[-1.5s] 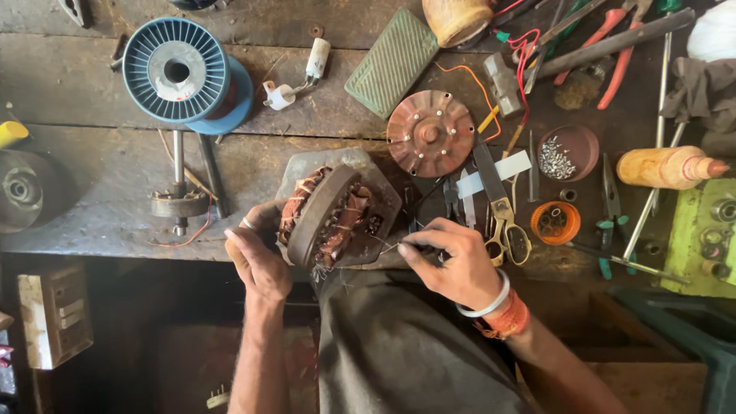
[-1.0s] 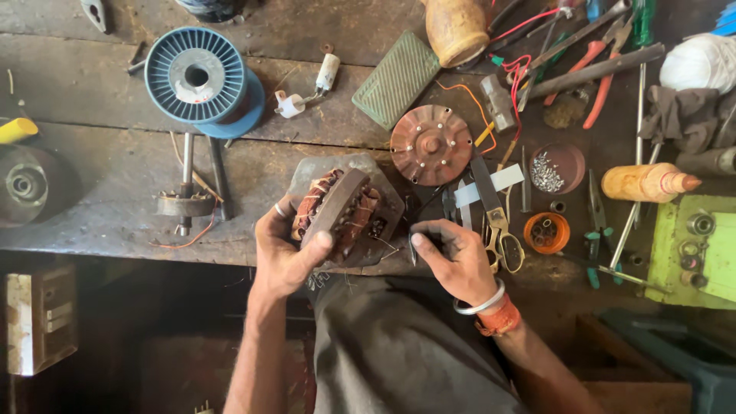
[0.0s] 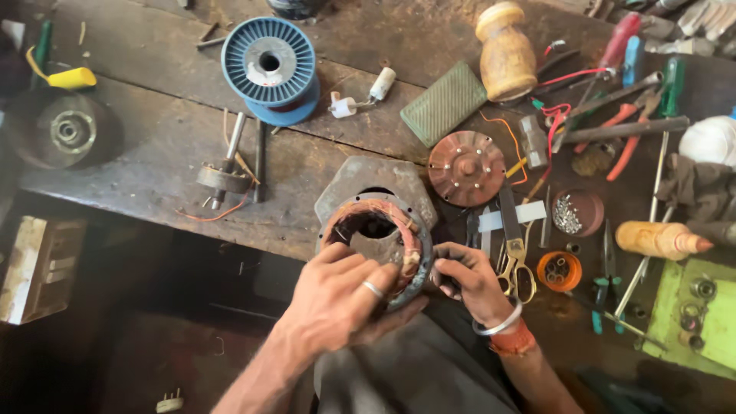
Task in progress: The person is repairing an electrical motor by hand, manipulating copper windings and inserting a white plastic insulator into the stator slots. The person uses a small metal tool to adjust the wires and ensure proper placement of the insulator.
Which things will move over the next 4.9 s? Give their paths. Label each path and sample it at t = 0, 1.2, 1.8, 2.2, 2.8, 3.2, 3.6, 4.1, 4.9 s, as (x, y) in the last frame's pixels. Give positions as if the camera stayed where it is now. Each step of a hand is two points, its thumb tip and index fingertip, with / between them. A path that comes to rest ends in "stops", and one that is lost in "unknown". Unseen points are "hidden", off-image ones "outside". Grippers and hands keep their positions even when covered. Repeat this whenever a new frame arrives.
motor stator with copper windings: (375, 251) (356, 228) (352, 220) (369, 213) (397, 196) (348, 211) (391, 227) (391, 217) (374, 209)
long thin rusty metal strip: (536, 190) (536, 190) (536, 190) (536, 190) (530, 215) (526, 229) (521, 248) (539, 196) (534, 186)
left hand: (410, 303)/(392, 275) (393, 273)/(391, 263) (358, 229)/(333, 204) (360, 206)/(356, 189) (387, 190)/(387, 185) (346, 225)/(345, 205) (376, 241)/(379, 222) (371, 244)/(375, 224) (345, 251)/(328, 227)
right hand: (440, 259)/(427, 257) (368, 230)/(359, 205) (424, 208)/(426, 196) (472, 244)/(477, 238) unknown

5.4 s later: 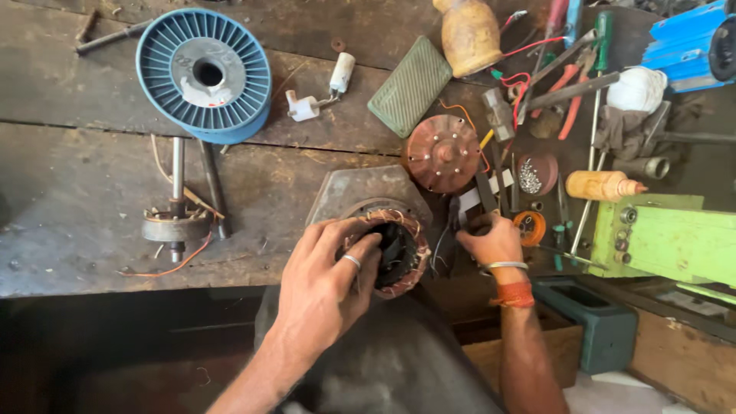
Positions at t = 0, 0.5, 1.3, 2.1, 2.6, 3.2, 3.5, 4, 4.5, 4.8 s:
motor stator with copper windings: (384, 248) (399, 247) (396, 245) (399, 245) (389, 251) (383, 242) stops
small steel knife blade: hidden hidden hidden (508, 235) (402, 225) (394, 220) (394, 219) (414, 229) (433, 238) (443, 243)
left hand: (370, 262)/(376, 237) (377, 277)/(388, 248) (378, 277)/(364, 245) (380, 258)/(374, 240) (377, 250)/(351, 230) (375, 258)/(358, 249) (365, 253)/(352, 251) (366, 253)/(350, 248) (371, 247)/(349, 237) (375, 244)/(360, 233)
right hand: (462, 234)/(473, 227) (472, 230)/(480, 218) (471, 230)/(481, 218) (509, 232)/(505, 223) (424, 225)/(391, 210) (399, 236)/(363, 230) (398, 231)/(363, 229) (380, 237)/(360, 229) (414, 229)/(406, 200) (445, 253)/(424, 243)

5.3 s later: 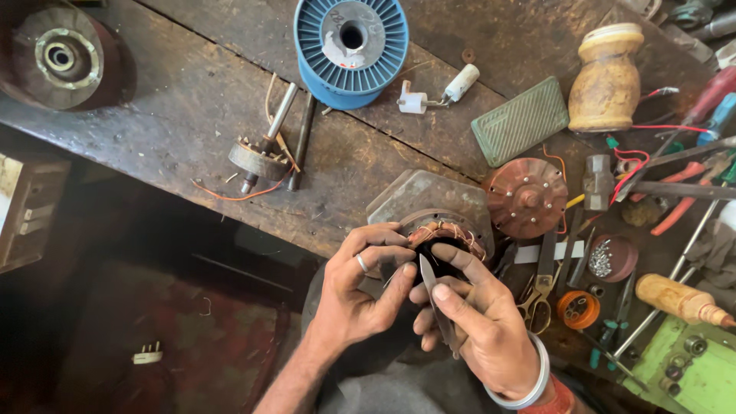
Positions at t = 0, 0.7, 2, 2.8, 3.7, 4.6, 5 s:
motor stator with copper windings: (443, 255) (443, 255) (437, 261) (428, 254) stops
small steel knife blade: (438, 304) (433, 292) (471, 243) (450, 241) hidden hidden hidden
left hand: (410, 269)/(408, 254) (404, 269)/(415, 251) (435, 334)/(434, 261) (399, 314)/(431, 245) (403, 326)/(426, 250) (412, 342)/(428, 255) (400, 343)/(431, 257)
right hand: (443, 291)/(432, 253) (440, 274)/(428, 252) (476, 252)/(466, 231) (453, 249)/(431, 234) (448, 252)/(422, 241) (458, 252)/(438, 239) (457, 260)/(428, 248)

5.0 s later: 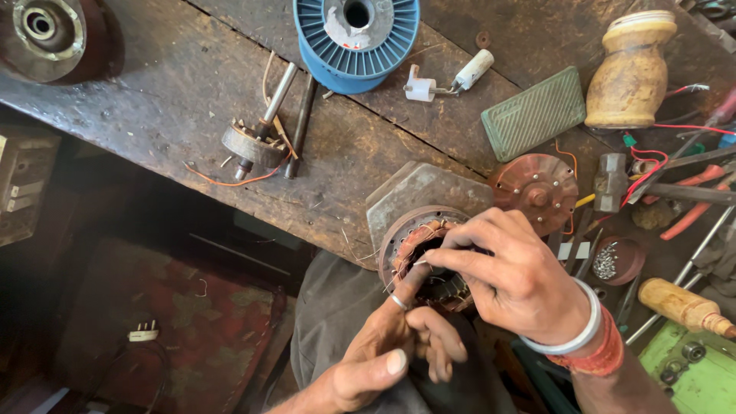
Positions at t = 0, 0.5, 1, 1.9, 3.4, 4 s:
small steel knife blade: hidden (482, 267) (484, 290) (485, 311) (468, 280) (430, 281)
left hand: (395, 359)/(433, 261) (450, 377)/(429, 300) (446, 357)/(430, 309) (407, 350)/(385, 326) (408, 272)/(402, 224) (401, 316)/(382, 227)
right hand: (461, 267)/(431, 253) (500, 281)/(487, 240) (487, 306)/(470, 271) (480, 318)/(469, 290) (466, 287)/(455, 265) (440, 267)/(444, 234)

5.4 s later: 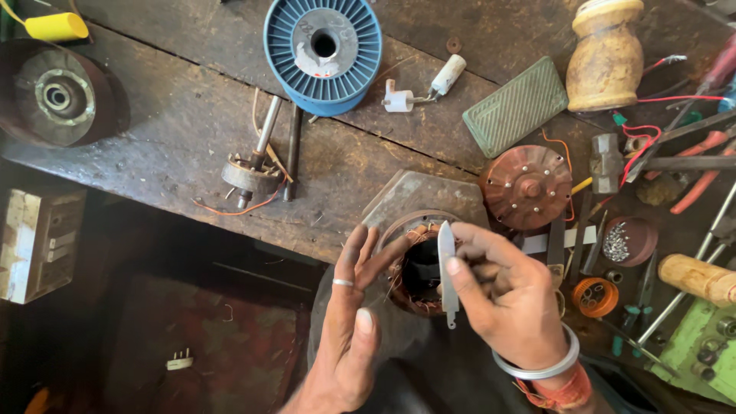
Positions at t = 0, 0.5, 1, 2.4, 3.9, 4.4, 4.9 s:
small steel knife blade: (449, 274) (427, 274) (429, 277) (428, 281) (425, 292) stops
left hand: (370, 316)/(354, 226) (408, 353)/(360, 248) (390, 356)/(362, 246) (400, 270)/(397, 253) (408, 270)/(403, 255) (402, 255)/(402, 246) (406, 255)/(405, 245)
right hand: (452, 264)/(452, 227) (432, 268)/(428, 230) (432, 267)/(423, 236) (432, 287)/(423, 255) (431, 295)/(420, 266) (421, 284)/(417, 248) (424, 285)/(411, 254)

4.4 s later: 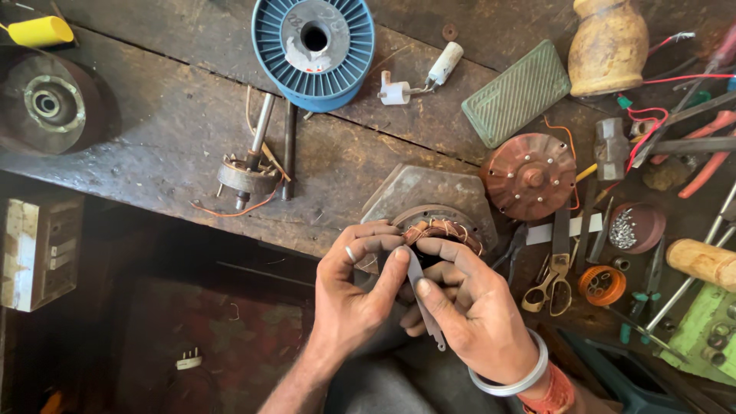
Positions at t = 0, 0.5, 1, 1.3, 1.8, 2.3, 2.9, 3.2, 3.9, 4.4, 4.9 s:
small steel knife blade: (425, 296) (427, 297) (468, 263) (443, 259) (428, 261) (430, 270) (432, 269) (432, 270) (426, 280) (430, 290) hidden
left hand: (401, 256)/(400, 247) (404, 257)/(403, 246) (398, 289)/(398, 253) (409, 313)/(407, 254) (422, 330)/(404, 250) (406, 375)/(406, 263) (422, 344)/(393, 248) (430, 351)/(399, 251) (426, 344)/(405, 249) (391, 376)/(403, 261) (366, 318)/(406, 260)
right hand: (421, 285)/(416, 248) (424, 287)/(410, 254) (468, 277)/(463, 248) (446, 269)/(444, 231) (433, 262)/(421, 236) (435, 271)/(421, 245) (437, 280)/(433, 237) (433, 275)/(429, 237) (426, 273)/(425, 235) (435, 278)/(430, 245) (435, 265)/(413, 240)

